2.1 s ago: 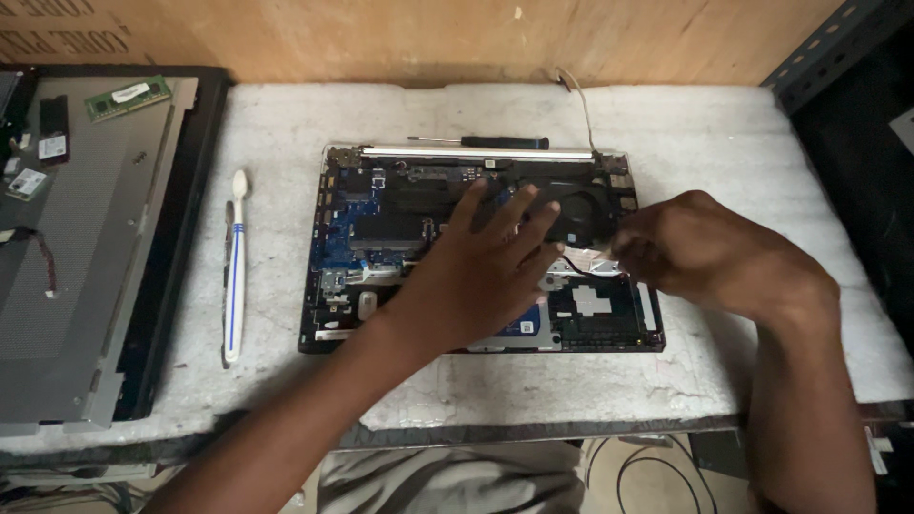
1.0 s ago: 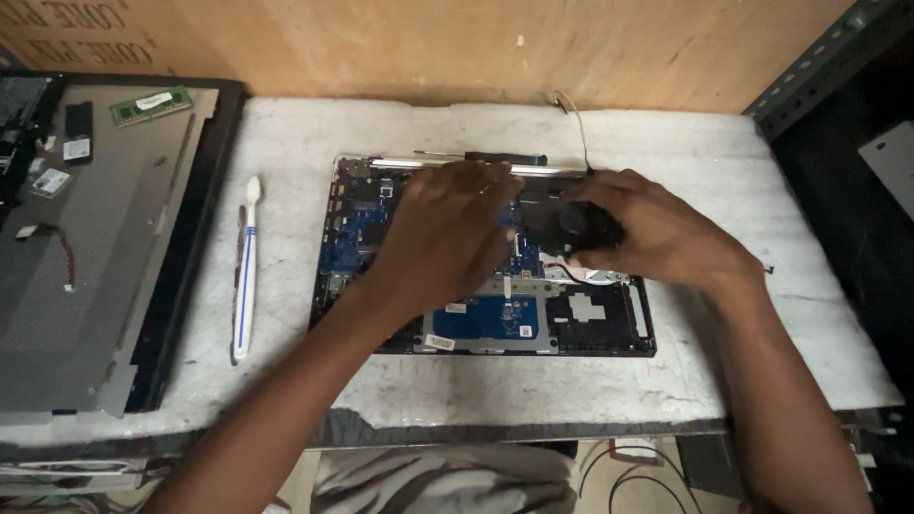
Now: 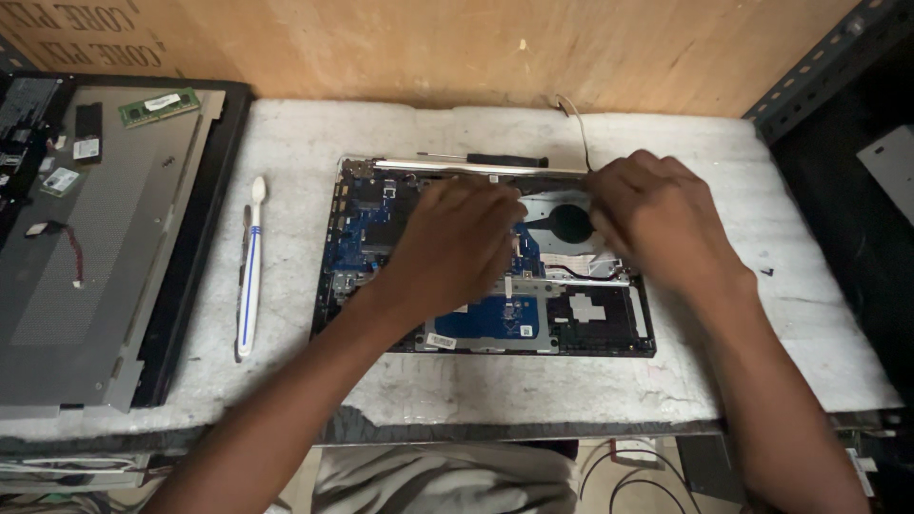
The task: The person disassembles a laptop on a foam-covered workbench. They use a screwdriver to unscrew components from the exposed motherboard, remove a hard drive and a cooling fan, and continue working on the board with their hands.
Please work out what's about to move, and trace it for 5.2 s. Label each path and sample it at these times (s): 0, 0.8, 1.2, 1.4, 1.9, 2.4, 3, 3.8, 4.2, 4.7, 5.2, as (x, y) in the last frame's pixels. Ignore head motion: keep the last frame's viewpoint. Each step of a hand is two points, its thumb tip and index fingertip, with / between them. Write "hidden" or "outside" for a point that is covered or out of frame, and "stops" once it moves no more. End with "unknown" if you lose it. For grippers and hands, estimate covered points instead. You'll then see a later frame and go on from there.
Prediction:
black laptop cooling fan: (546, 186) (379, 135) (315, 115) (326, 142) (313, 154) stops
left hand: (510, 243)/(519, 209) (448, 176)/(450, 159) (297, 122)/(292, 111) (308, 180)/(310, 154) (589, 261)/(604, 236) (584, 250)/(607, 230) (586, 245)/(589, 229) (600, 258)/(596, 245) (598, 260)/(593, 247) (598, 252)/(595, 239) (599, 245)/(595, 228)
right hand: (597, 209)/(595, 189) (587, 207)/(617, 171) (640, 143)/(651, 132) (666, 145)/(666, 132) (651, 224)/(645, 214) (634, 232)/(628, 223) (625, 257)/(636, 252) (613, 258)/(623, 253) (610, 253)/(625, 252) (636, 257)/(631, 249) (609, 249)/(614, 240)

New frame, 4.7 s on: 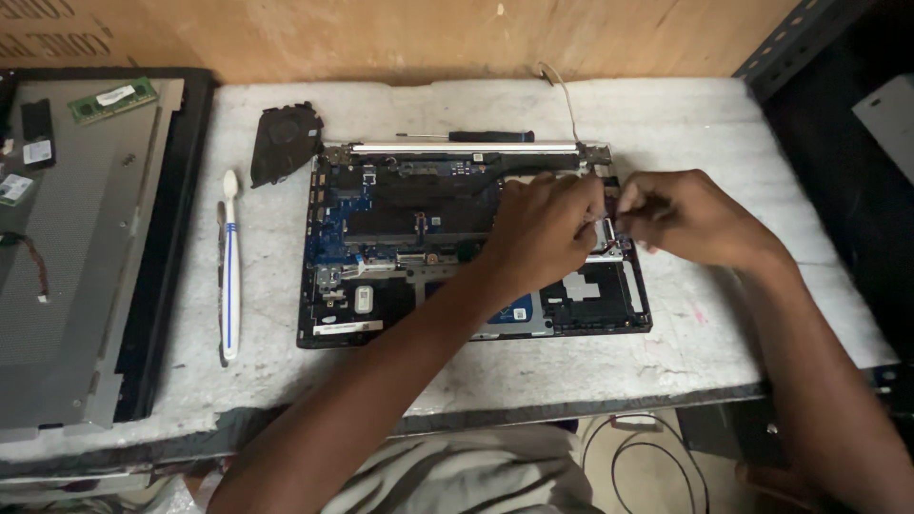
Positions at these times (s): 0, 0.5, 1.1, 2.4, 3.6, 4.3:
left hand: (589, 225)/(586, 212) (590, 218)/(585, 201) (589, 223)/(587, 208) (589, 228)/(586, 218) (582, 251)/(586, 241) (590, 250)/(581, 246)
right hand: (628, 228)/(622, 220) (600, 221)/(605, 211) (601, 217)/(608, 220) (636, 205)/(625, 196) (632, 209)/(618, 199) (629, 216)/(611, 200)

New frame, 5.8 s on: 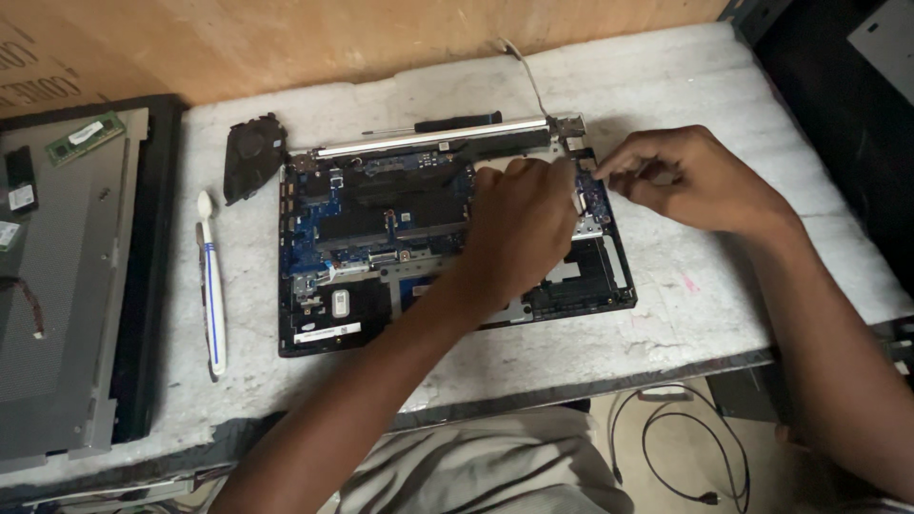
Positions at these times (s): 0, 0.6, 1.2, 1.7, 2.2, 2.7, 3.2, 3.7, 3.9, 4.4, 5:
left hand: (562, 204)/(564, 187) (571, 217)/(574, 204) (568, 227)/(576, 202) (568, 227)/(573, 211) (569, 224)/(576, 211) (574, 225)/(574, 216) (574, 221)/(578, 198) (572, 212)/(580, 186) (571, 212)/(581, 184) (572, 215)/(583, 182) (565, 218)/(575, 189)
right hand: (623, 187)/(602, 175) (623, 187)/(603, 174) (623, 190)/(602, 177) (622, 191)/(599, 177) (625, 193)/(600, 187) (626, 198)/(598, 192) (627, 204)/(596, 199) (632, 210)/(593, 199) (625, 217)/(600, 204) (613, 222)/(595, 208) (662, 170)/(631, 157)

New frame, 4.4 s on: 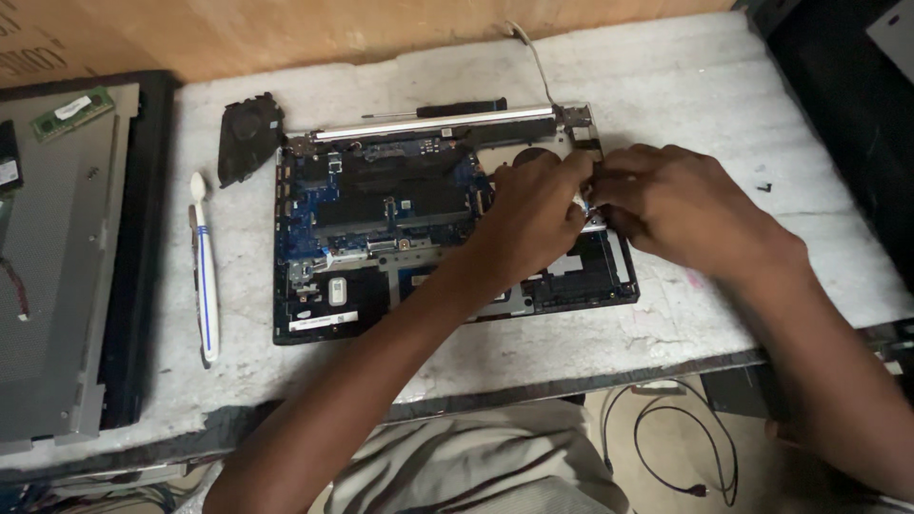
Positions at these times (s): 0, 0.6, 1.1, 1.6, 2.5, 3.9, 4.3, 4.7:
left hand: (574, 207)/(586, 173) (567, 209)/(578, 180) (566, 226)/(572, 216) (573, 221)/(571, 202) (576, 209)/(574, 204) (567, 224)/(579, 217) (541, 227)/(567, 228) (547, 233)/(583, 220)
right hand: (615, 215)/(597, 200) (667, 163)/(636, 149) (657, 166)/(630, 150) (615, 216)/(617, 209) (600, 200)/(601, 199) (638, 191)/(626, 183) stops

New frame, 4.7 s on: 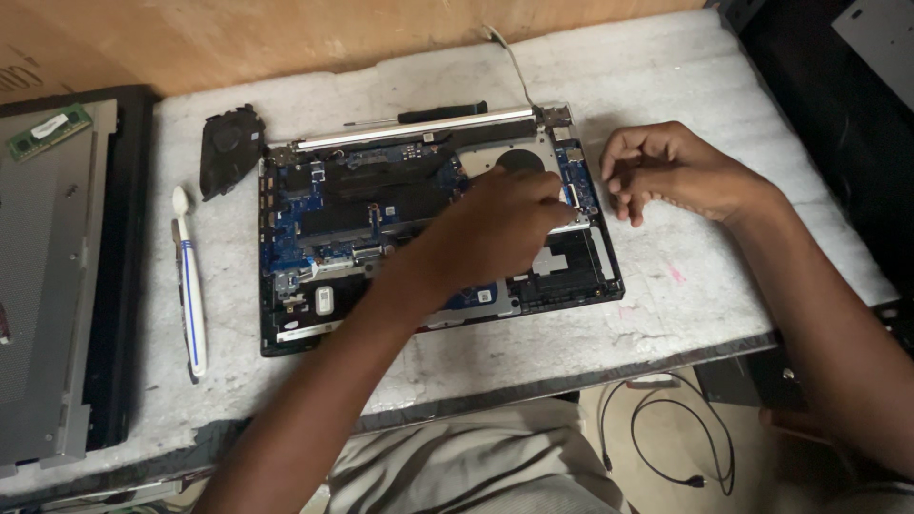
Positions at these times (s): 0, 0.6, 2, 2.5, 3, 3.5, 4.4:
left hand: (534, 233)/(569, 219) (545, 233)/(576, 215) (548, 234)/(577, 216) (551, 230)/(577, 216) (551, 224)/(576, 206) (549, 222)/(573, 208) (541, 231)/(564, 206)
right hand: (619, 189)/(608, 183) (618, 190)/(609, 186) (634, 208)/(598, 208) (632, 209)/(598, 208) (630, 212)/(592, 208) (620, 217)/(591, 211) (610, 219)/(593, 218)

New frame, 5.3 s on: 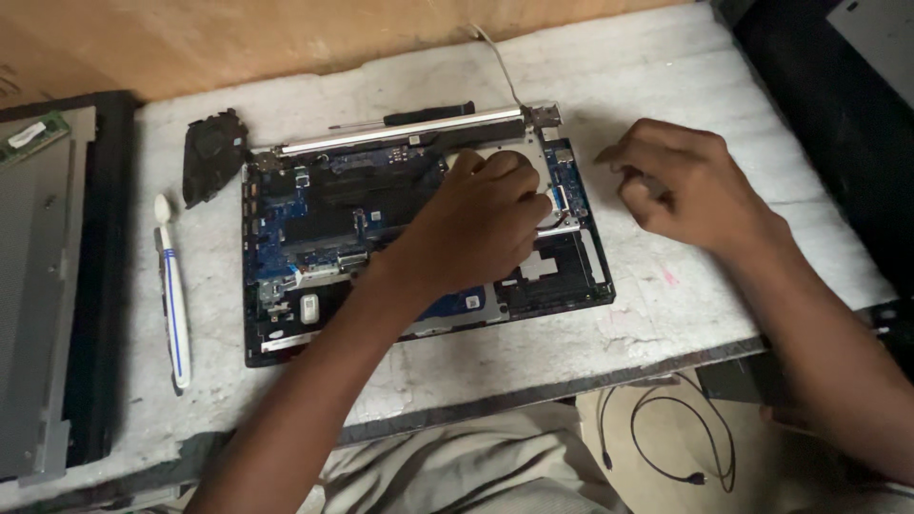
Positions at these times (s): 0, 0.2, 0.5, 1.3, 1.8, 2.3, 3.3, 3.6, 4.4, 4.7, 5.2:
left hand: (532, 232)/(530, 222) (530, 231)/(531, 221) (534, 235)/(539, 213) (529, 230)/(556, 223) (530, 231)/(552, 223) (540, 226)/(565, 215) (550, 229)/(559, 225) (549, 224)/(567, 211) (541, 229)/(562, 220) stops
right hand: (639, 178)/(607, 161) (637, 175)/(603, 160) (635, 185)/(603, 172) (634, 184)/(601, 177) (636, 197)/(602, 195) (641, 196)/(603, 188) (637, 198)/(601, 192) (634, 199)/(597, 190) (632, 198)/(595, 191) (633, 199)/(595, 193) (622, 206)/(592, 204)

